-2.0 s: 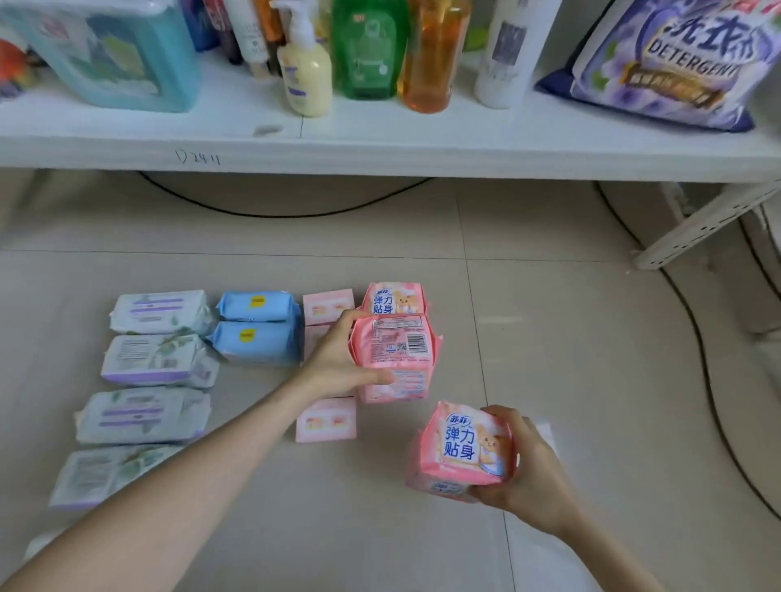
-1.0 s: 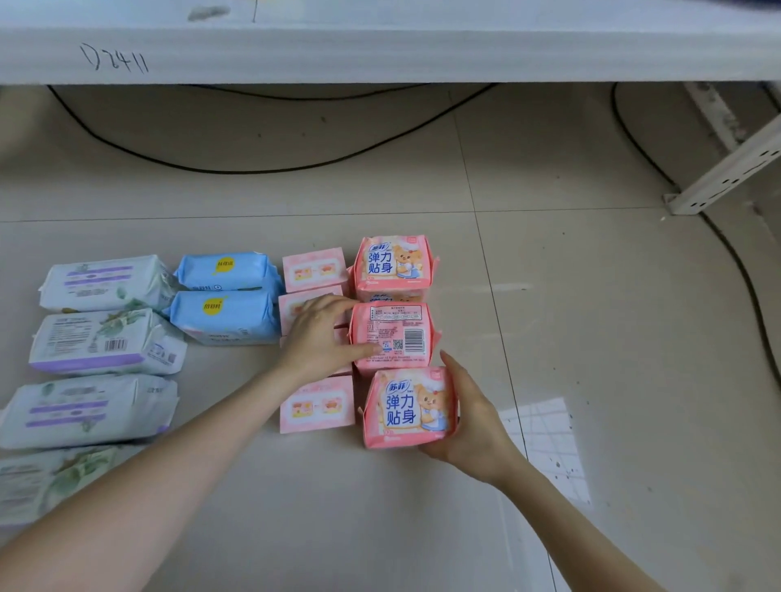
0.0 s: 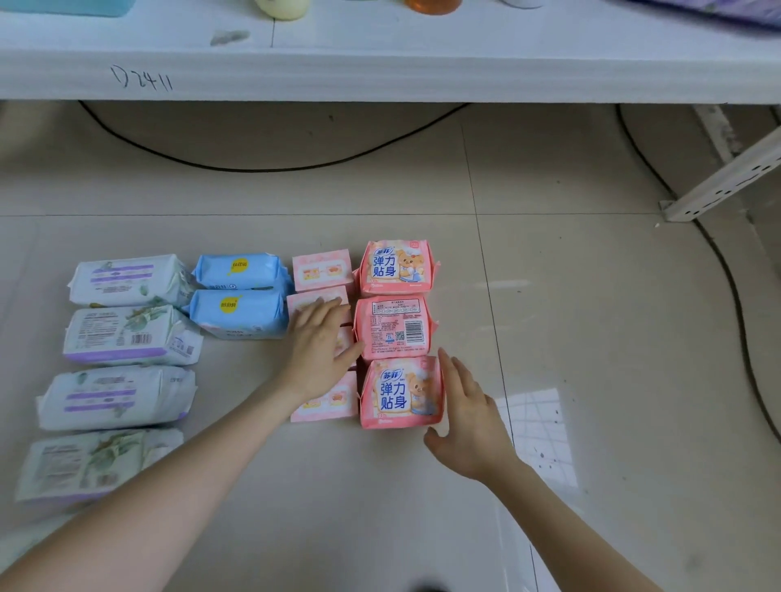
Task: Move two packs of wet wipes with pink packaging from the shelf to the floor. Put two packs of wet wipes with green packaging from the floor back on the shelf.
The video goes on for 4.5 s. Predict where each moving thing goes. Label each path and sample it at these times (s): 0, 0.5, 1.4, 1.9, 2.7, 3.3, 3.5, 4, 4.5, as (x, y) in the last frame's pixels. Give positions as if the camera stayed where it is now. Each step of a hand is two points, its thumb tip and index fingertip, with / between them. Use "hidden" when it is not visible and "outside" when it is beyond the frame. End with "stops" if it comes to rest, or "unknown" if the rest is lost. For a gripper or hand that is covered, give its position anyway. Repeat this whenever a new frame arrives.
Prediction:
green and purple wet wipes pack: (129, 281) (129, 281) (129, 281) (129, 281) (144, 271) (59, 235) outside outside hidden
green and purple wet wipes pack: (131, 334) (131, 334) (131, 334) (131, 334) (124, 329) (83, 310) (35, 304) outside hidden
left hand: (362, 340)/(346, 303) (269, 456)/(273, 386) outside outside (113, 294)/(127, 246) (42, 268)/(43, 226) outside outside unknown
right hand: (423, 425)/(443, 348) (410, 489)/(429, 385) outside outside/(55, 270) (128, 350)/(152, 303) (93, 330)/(116, 295) (39, 332)/(76, 289) outside unknown

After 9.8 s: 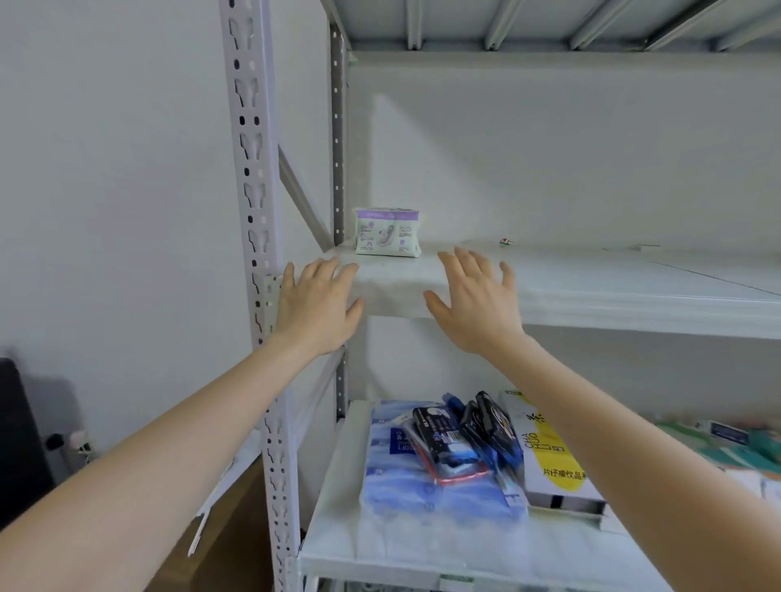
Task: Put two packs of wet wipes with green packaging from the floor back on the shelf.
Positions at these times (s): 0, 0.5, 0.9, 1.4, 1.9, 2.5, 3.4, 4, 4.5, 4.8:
left hand: (359, 295)/(352, 263) (453, 536)/(436, 464) outside outside outside outside outside outside outside outside
right hand: (428, 287)/(445, 252) (544, 533)/(554, 460) outside outside outside outside outside outside outside outside

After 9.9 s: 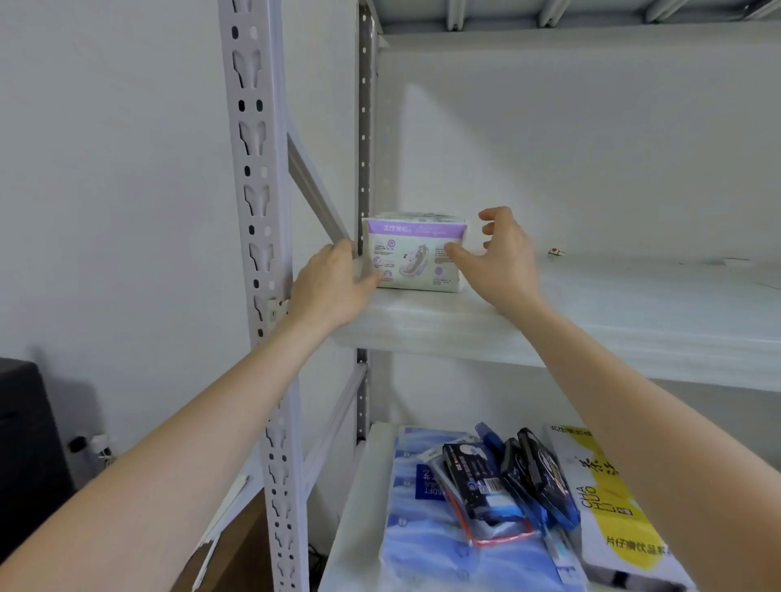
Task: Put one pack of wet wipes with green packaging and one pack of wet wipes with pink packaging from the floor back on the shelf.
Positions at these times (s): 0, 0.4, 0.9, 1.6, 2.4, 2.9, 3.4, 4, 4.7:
left hand: (382, 271)/(350, 250) (380, 411)/(366, 344) outside unknown
right hand: (448, 243)/(480, 217) (488, 387)/(506, 330) outside unknown

